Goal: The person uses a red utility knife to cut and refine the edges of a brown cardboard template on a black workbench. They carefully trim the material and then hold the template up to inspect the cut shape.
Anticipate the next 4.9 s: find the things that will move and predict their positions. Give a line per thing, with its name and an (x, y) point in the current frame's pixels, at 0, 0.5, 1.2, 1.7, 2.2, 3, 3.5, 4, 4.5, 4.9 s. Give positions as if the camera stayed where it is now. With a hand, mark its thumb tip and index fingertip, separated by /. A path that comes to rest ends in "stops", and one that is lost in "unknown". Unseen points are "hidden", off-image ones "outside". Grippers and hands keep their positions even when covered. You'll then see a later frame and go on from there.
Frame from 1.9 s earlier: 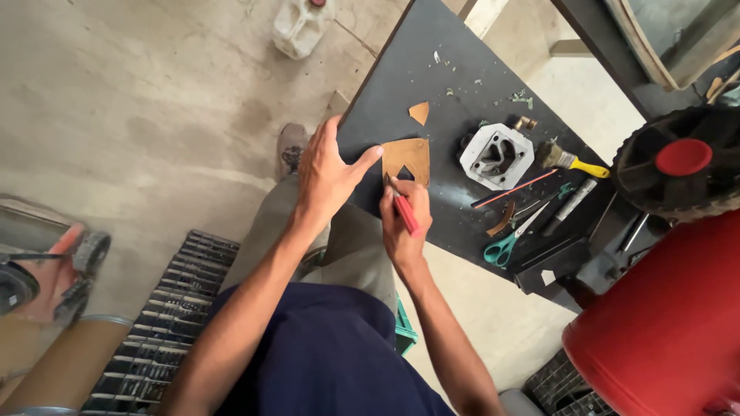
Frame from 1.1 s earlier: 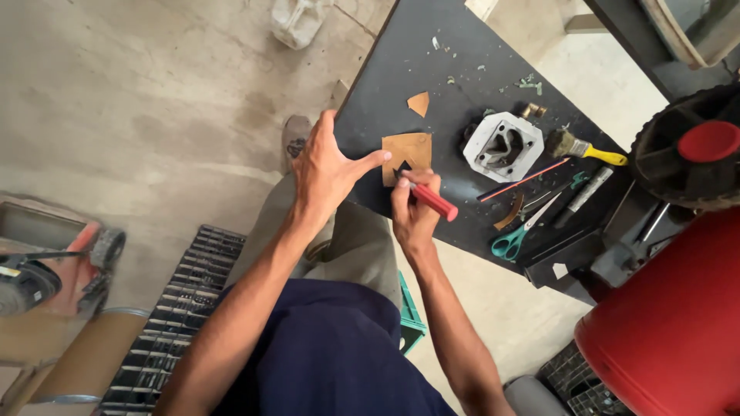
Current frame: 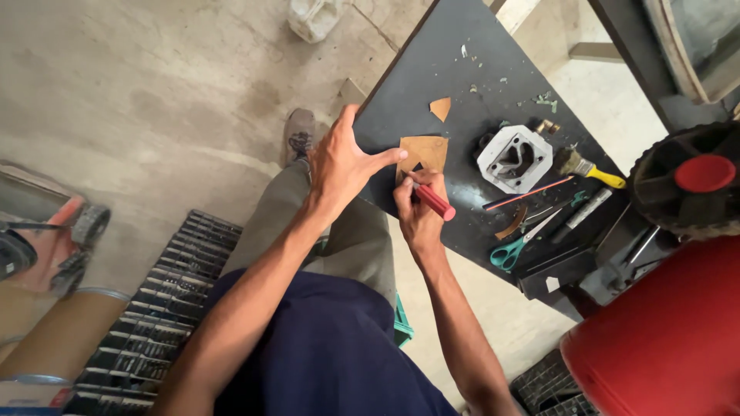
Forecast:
brown cardboard template with cutout: (423, 157) (421, 157) (418, 165) (418, 167) (418, 166) (414, 165) (412, 174) (410, 176) (411, 177) (402, 187)
left hand: (402, 152)/(363, 115) (403, 154)/(363, 112) (389, 185)/(410, 158) (385, 179)/(409, 159) (386, 179)/(411, 157) (385, 176)/(414, 156) (390, 191)/(397, 174) stops
right hand: (409, 179)/(413, 179) (407, 180)/(411, 177) (405, 182)/(415, 177) (407, 183)/(413, 179) (404, 185)/(412, 178) (399, 187)/(407, 181) (406, 184)/(416, 182) (407, 186)/(412, 185) (406, 187)/(411, 187) (397, 193)/(406, 185)

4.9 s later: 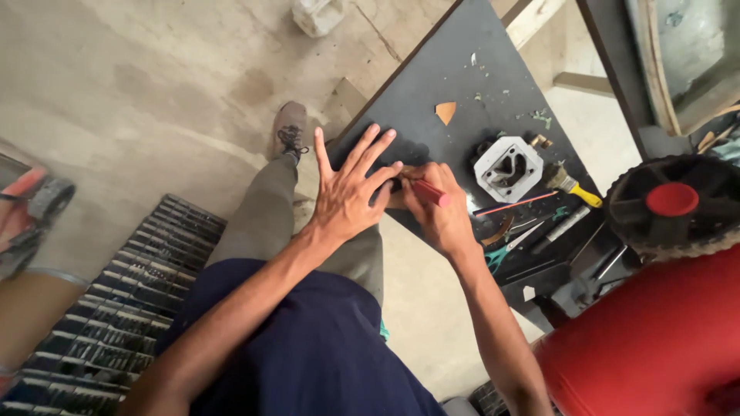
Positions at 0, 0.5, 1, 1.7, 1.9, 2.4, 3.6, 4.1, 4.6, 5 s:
red utility knife: (428, 191) (431, 202) (425, 205) (471, 211) (463, 222) (436, 225) (423, 209) (419, 212) (419, 216) (416, 217)
brown cardboard template with cutout: (406, 180) (391, 188) (392, 186) (398, 189) (399, 189) (398, 191) stops
left hand: (392, 178)/(402, 166) (394, 166)/(397, 163) stops
right hand: (400, 186)/(409, 179) (409, 182)/(413, 183) (406, 184)/(412, 186) (448, 192)/(446, 196) (444, 202)/(443, 204) (415, 205)/(418, 204) (406, 186)/(409, 190) (404, 188)/(408, 187) stops

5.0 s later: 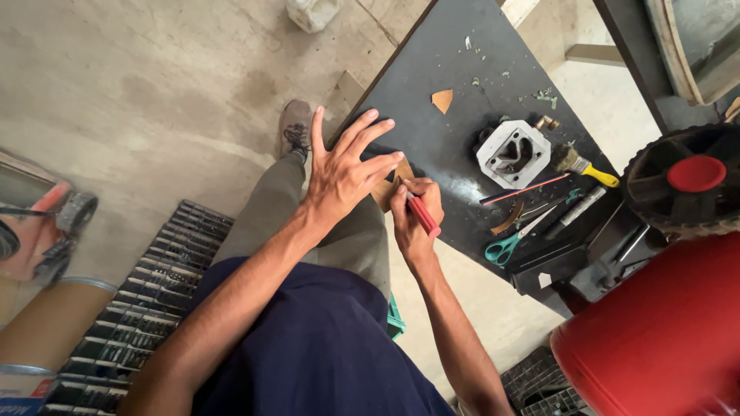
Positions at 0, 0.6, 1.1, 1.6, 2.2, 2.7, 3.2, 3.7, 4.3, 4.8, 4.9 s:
red utility knife: (419, 210) (417, 213) (415, 217) (413, 210) (420, 213) (418, 220) (426, 214) (441, 210) (429, 212) (420, 216) (421, 216)
left hand: (396, 158)/(399, 157) (395, 159)/(399, 157) (395, 159)/(399, 158) (395, 167)/(416, 157) (392, 175)/(402, 165) (399, 170)/(391, 171) stops
right hand: (403, 186)/(406, 186) (402, 189)/(406, 190) (400, 193)/(404, 194) (396, 193)/(402, 193) (398, 196)/(405, 197) (403, 196)/(407, 201) (406, 195)/(408, 198) (415, 195)/(417, 192) (403, 195)/(406, 190) (404, 194)/(408, 196) (404, 194)/(408, 196)

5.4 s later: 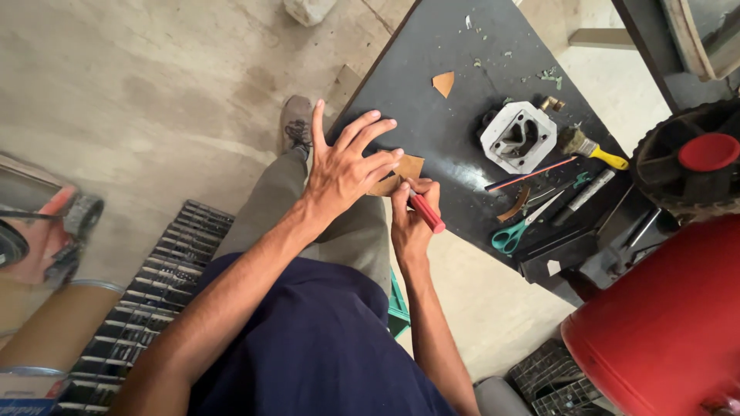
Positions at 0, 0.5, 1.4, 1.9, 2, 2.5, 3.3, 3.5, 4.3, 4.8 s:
red utility knife: (423, 208) (422, 209) (417, 213) (418, 213) (417, 214) (453, 216) (530, 187) stops
brown cardboard template with cutout: (398, 173) (398, 172) (399, 172) (400, 171) (401, 172) (401, 177) (483, 226) (613, 279) (706, 243) (722, 244)
left hand: (399, 159)/(399, 156) (400, 157)/(397, 156) (399, 158)/(398, 155) (400, 157)/(394, 158) (400, 156)/(393, 158) (401, 159)/(399, 157) (476, 220)/(465, 186) (592, 281)/(578, 265) (677, 268)/(651, 265) (693, 263)/(676, 253)
right hand: (407, 185)/(409, 190) (408, 185)/(409, 191) (405, 186)/(405, 197) (406, 187)/(405, 197) (406, 188)/(405, 198) (431, 200)/(423, 208) (521, 241)/(521, 209) (649, 279)/(638, 256) (709, 264)/(707, 244) (700, 275)/(707, 250)

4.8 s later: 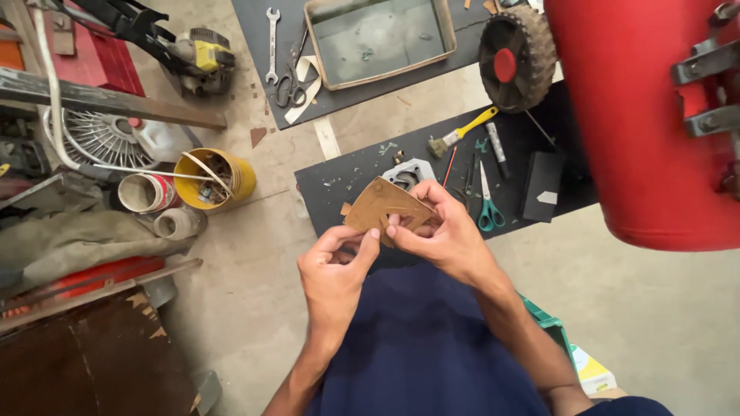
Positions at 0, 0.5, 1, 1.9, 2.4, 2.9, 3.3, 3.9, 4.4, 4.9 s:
brown cardboard template with cutout: (387, 210) (429, 188) (416, 196) (401, 213) (416, 231) (395, 255) (403, 245) (431, 222) (414, 237) (414, 261)
left hand: (375, 233)/(369, 235) (409, 214)/(404, 213) (395, 223)/(403, 224) (392, 236)/(391, 241) (400, 240)/(399, 235) (378, 267)/(380, 264) (385, 256)/(384, 252) (402, 237)/(397, 231) (382, 249)/(379, 244) (386, 258)/(389, 260)
right hand: (388, 230)/(404, 206) (422, 218)/(426, 178) (414, 228)/(416, 200) (407, 244)/(446, 224) (417, 238)/(400, 219) (395, 264)/(394, 252) (401, 246)/(410, 243) (416, 232)/(408, 220) (399, 246)/(403, 240) (401, 261)/(401, 257)

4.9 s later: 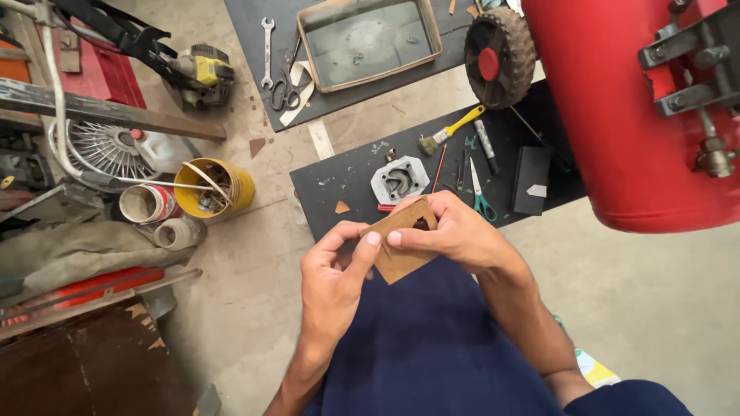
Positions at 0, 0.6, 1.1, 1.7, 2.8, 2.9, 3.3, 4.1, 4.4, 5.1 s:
brown cardboard template with cutout: (402, 239) (412, 236) (404, 237) (414, 233) (419, 242) (420, 244) (424, 255) (389, 233) (372, 226) (375, 250)
left hand: (374, 235)/(378, 239) (388, 240)/(391, 242) (375, 240)/(380, 240) (387, 247)/(385, 250) (387, 253)/(389, 255) (389, 256)/(389, 257) (396, 264)/(398, 261) (356, 241)/(351, 235) (394, 241)/(387, 226) (406, 253)/(399, 242)
right hand: (390, 238)/(390, 237) (404, 243)/(403, 240) (391, 245)/(395, 242) (395, 249)/(403, 250) (402, 253)/(399, 253) (400, 256)/(403, 254) (410, 267)/(410, 263) (419, 229)/(414, 214) (413, 232)/(411, 211) (406, 249)/(403, 241)

